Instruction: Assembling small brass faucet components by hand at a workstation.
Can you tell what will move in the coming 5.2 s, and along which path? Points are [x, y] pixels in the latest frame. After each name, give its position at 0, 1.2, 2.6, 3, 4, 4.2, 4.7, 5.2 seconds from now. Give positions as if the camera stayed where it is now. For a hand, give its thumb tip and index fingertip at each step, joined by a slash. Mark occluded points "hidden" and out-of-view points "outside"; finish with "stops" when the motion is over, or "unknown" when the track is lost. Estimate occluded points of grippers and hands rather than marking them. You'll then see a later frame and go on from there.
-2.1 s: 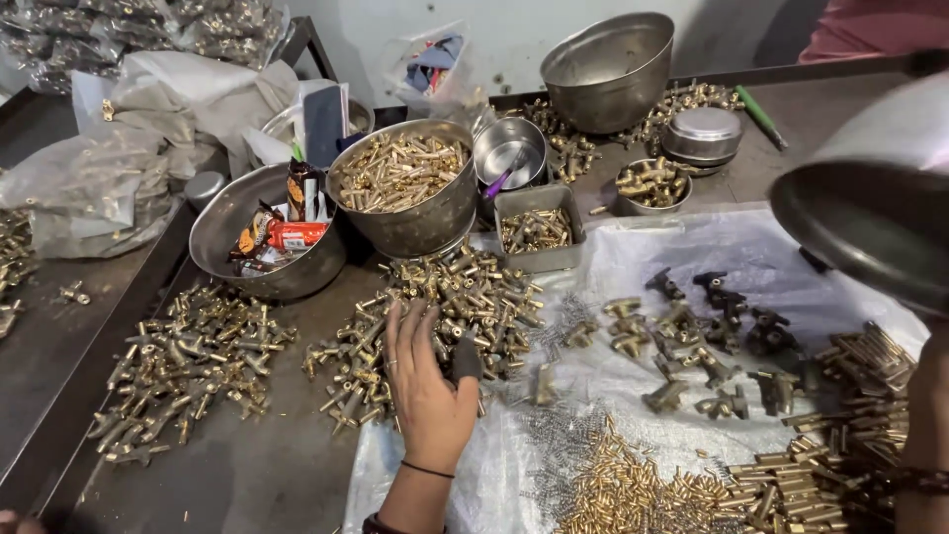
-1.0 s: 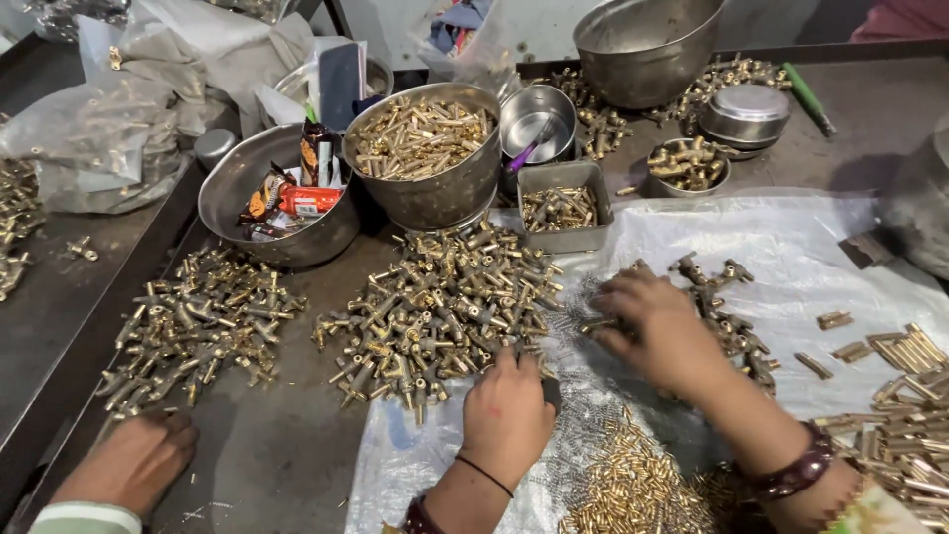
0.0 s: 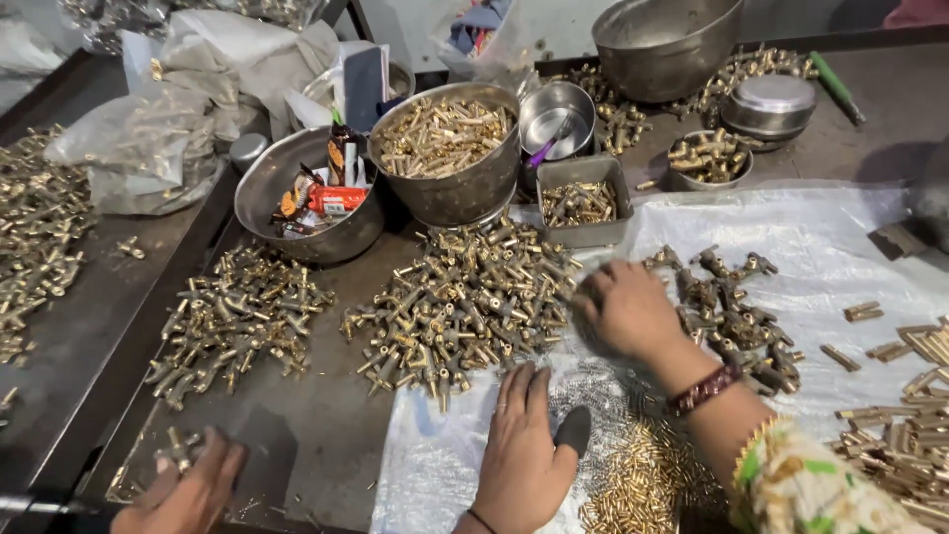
bunch of small steel springs: [590, 323] [650, 444] hidden hidden hidden hidden hidden hidden
brass valve body: hidden hidden [670, 518] [539, 496] [718, 483] [719, 502] outside [642, 403]
short brass tube: [839, 357] [839, 357] [839, 357] [812, 382] [752, 461] [740, 487] hidden hidden
left hand: [576, 420]/[539, 373] [583, 517]/[558, 441] outside/[687, 457] [568, 507]/[572, 466] [729, 510]/[737, 464] [736, 530]/[736, 493] [734, 525]/outside [640, 357]/[663, 398]
right hand: [583, 304]/[598, 285] [656, 427]/[645, 393] [691, 529]/[693, 515] [821, 416]/[825, 392] [786, 465]/[769, 431] [768, 489]/[753, 465] outside/[744, 485] [718, 469]/[721, 446]

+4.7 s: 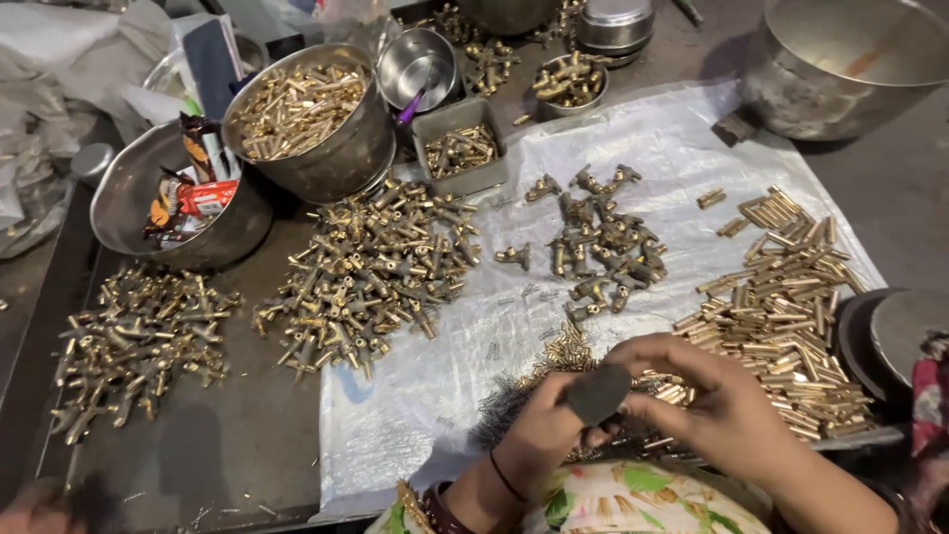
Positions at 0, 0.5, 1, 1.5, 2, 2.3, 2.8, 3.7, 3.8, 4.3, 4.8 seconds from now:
brass valve body: [601, 420] [537, 316] [557, 331] [560, 328] [564, 329] [564, 329] [569, 338] [572, 335] [576, 339] [584, 345] [588, 347]
left hand: [619, 398]/[629, 413] [528, 275]/[554, 308] [545, 294]/[577, 333] [555, 299]/[579, 325] [562, 299]/[584, 328] [562, 296]/[583, 332] [570, 305]/[586, 334] [564, 291]/[590, 336] [565, 293]/[587, 331] [575, 302]/[600, 334] [581, 310]/[608, 332]
right hand: [629, 401]/[619, 361] [612, 357]/[613, 337] [614, 330]/[614, 307] [625, 366]/[607, 343] [635, 366]/[609, 340] [623, 365]/[616, 344] [608, 356]/[620, 336] [613, 344]/[607, 326] [605, 348]/[601, 330] [605, 343]/[605, 324] [612, 346]/[614, 331]

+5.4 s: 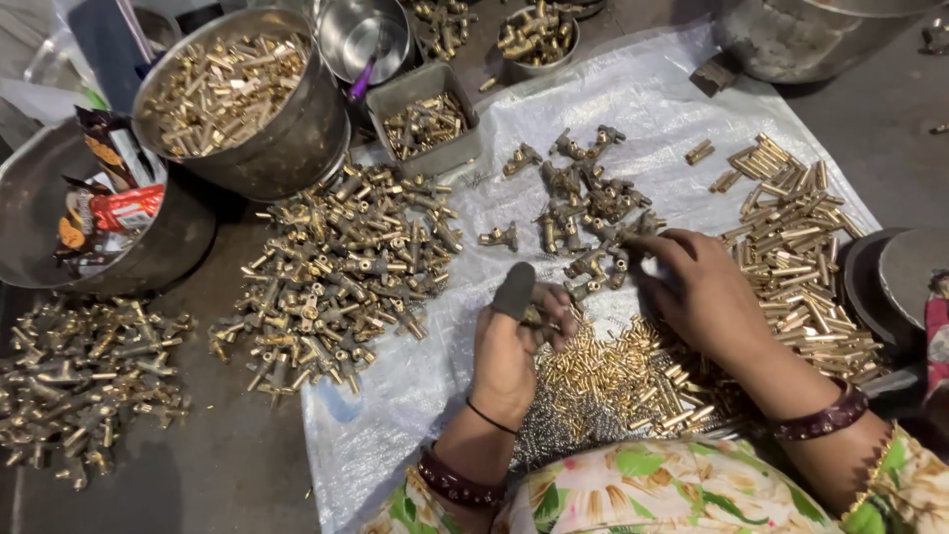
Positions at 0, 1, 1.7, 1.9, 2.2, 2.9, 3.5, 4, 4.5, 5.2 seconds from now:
brass valve body: [537, 314] [550, 287] [580, 328] [586, 325] [585, 326] [568, 316] [594, 326] [579, 359] [561, 314] [553, 322]
short brass tube: hidden hidden hidden hidden hidden [665, 237] [605, 317] hidden hidden hidden
left hand: [519, 279]/[545, 318] [552, 310]/[566, 287] [588, 350]/[590, 305] [588, 354]/[590, 308] [593, 356]/[590, 312] [589, 330]/[592, 298] [601, 351]/[608, 313] [591, 328]/[605, 339] [554, 307]/[571, 304] [544, 296]/[563, 306]
right hand: [644, 283]/[639, 241] [625, 347]/[614, 317] [615, 332]/[601, 311] [616, 327]/[612, 307] [617, 334]/[607, 316] [664, 268]/[663, 244] [622, 309]/[615, 296] [607, 339]/[604, 311] [637, 320]/[631, 304] [617, 352]/[603, 329]

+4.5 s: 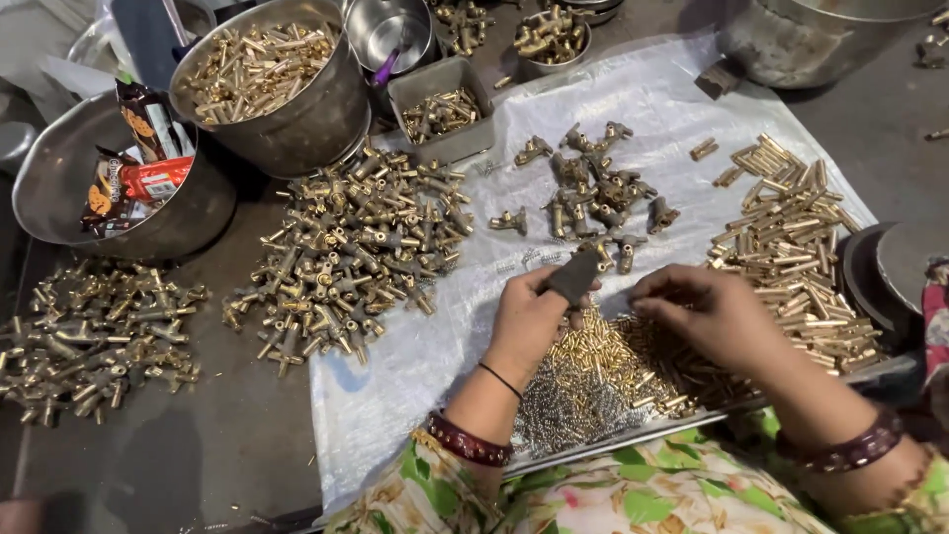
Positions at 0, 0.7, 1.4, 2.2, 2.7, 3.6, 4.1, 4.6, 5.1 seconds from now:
brass valve body: [584, 291] [576, 297] [559, 308] [583, 315] [566, 298] [564, 275] [573, 273] [586, 305] [600, 304]
left hand: [578, 283]/[594, 282] [569, 271]/[586, 283] [553, 261]/[575, 295] [579, 282]/[597, 302] [592, 303]/[600, 294] [586, 283]/[578, 256] [578, 294]/[582, 264] [606, 313]/[604, 287] [614, 327]/[620, 299]
right hand: [655, 302]/[650, 287] [635, 332]/[622, 310] [592, 307]/[583, 290] [631, 275]/[640, 263] [640, 273]/[638, 242] [673, 292]/[663, 277] [613, 308]/[613, 293] [646, 276]/[639, 254] [658, 280]/[655, 268]

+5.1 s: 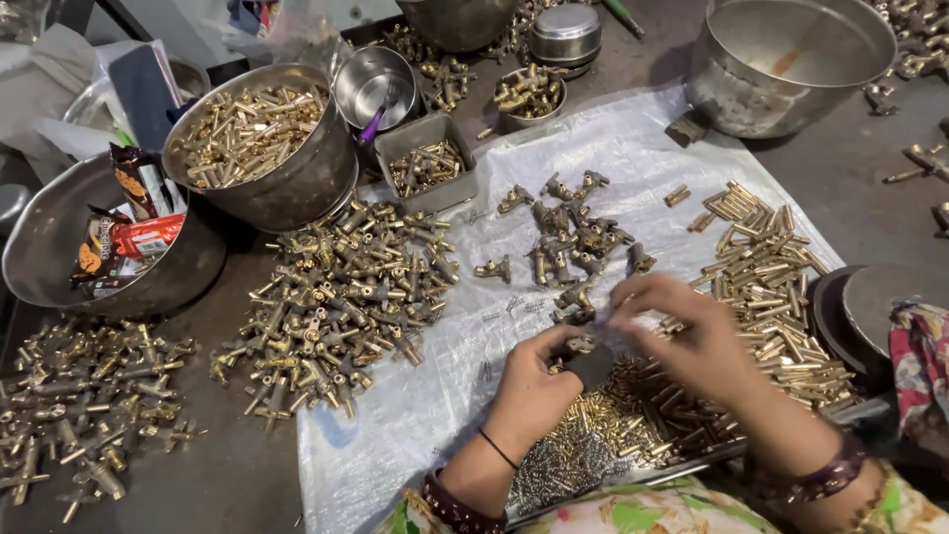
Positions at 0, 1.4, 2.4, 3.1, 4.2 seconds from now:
brass valve body: [575, 346] [588, 359] [543, 368] [553, 375] [361, 302]
left hand: [590, 369]/[594, 340] [607, 378]/[609, 354] [540, 315]/[569, 339] [549, 320]/[572, 338] [373, 308]/[338, 280]
right hand: [628, 323]/[624, 311] [604, 339]/[600, 328] [592, 358]/[586, 340] [578, 355]/[579, 336] [604, 328]/[608, 300]

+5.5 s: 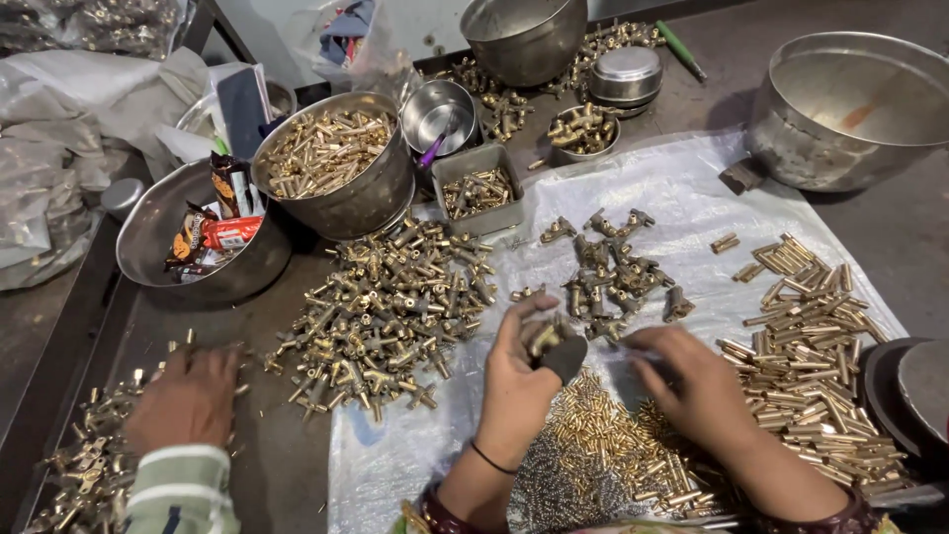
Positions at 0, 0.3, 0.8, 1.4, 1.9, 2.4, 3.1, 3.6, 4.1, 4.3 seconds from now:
brass valve body: [546, 337] [521, 338] [544, 355] [577, 370] [578, 388] [570, 371] [563, 370] [588, 387] [588, 428] [577, 407]
left hand: [580, 349]/[560, 308] [542, 353]/[522, 303] [555, 378]/[556, 341] [581, 392]/[594, 370] [589, 407]/[591, 370] [589, 388]/[595, 366] [586, 389]/[591, 369] [587, 417]/[594, 380] [611, 410]/[623, 416] [588, 386]/[605, 408]
right hand: [639, 362]/[636, 337] [583, 388]/[574, 369] [590, 369]/[585, 343] [614, 374]/[604, 362] [603, 390]/[597, 369] [696, 329]/[694, 303] [729, 316]/[737, 299] [627, 375]/[613, 365] [614, 409]/[597, 394] [629, 396]/[619, 377]

